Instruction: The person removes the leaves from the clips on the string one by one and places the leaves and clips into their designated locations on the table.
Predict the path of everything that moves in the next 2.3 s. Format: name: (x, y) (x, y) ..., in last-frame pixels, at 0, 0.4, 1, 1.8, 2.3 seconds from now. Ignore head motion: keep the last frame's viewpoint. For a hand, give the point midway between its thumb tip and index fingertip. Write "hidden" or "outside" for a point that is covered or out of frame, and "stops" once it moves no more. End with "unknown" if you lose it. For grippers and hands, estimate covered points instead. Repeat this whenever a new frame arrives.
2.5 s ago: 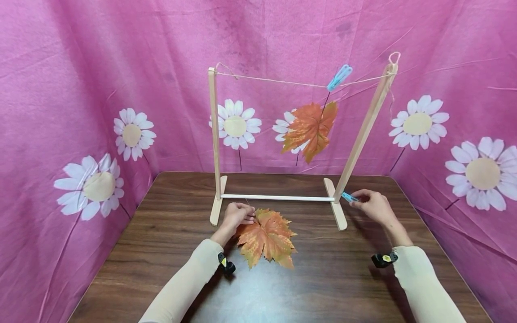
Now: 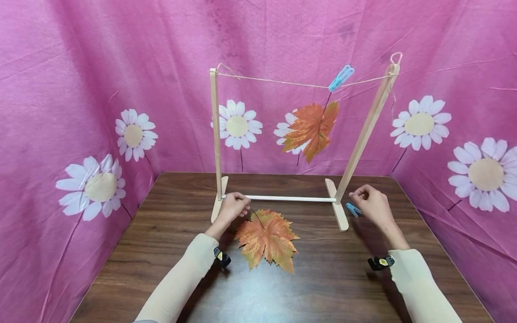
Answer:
left hand: (253, 203) (252, 191) (259, 172) (281, 145) (301, 125)
right hand: (362, 196) (357, 188) (356, 168) (354, 128) (353, 103)

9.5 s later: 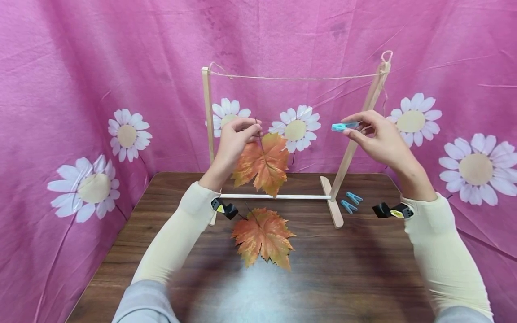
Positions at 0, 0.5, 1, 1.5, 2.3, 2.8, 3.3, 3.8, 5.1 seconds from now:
orange maple leaf: (263, 162) (257, 169) (254, 178) (254, 185) (257, 195) (255, 207) (257, 217) (259, 226) (261, 236)
blue clothespin: (343, 127) (345, 138) (345, 148) (347, 154) (353, 164) (359, 168) (362, 175) (363, 182) (366, 200)
left hand: (266, 124) (258, 133) (250, 142) (247, 150) (245, 163) (242, 175) (241, 187) (241, 201) (237, 219)
right hand: (352, 127) (354, 139) (354, 149) (356, 154) (362, 165) (368, 170) (372, 177) (373, 184) (377, 203)

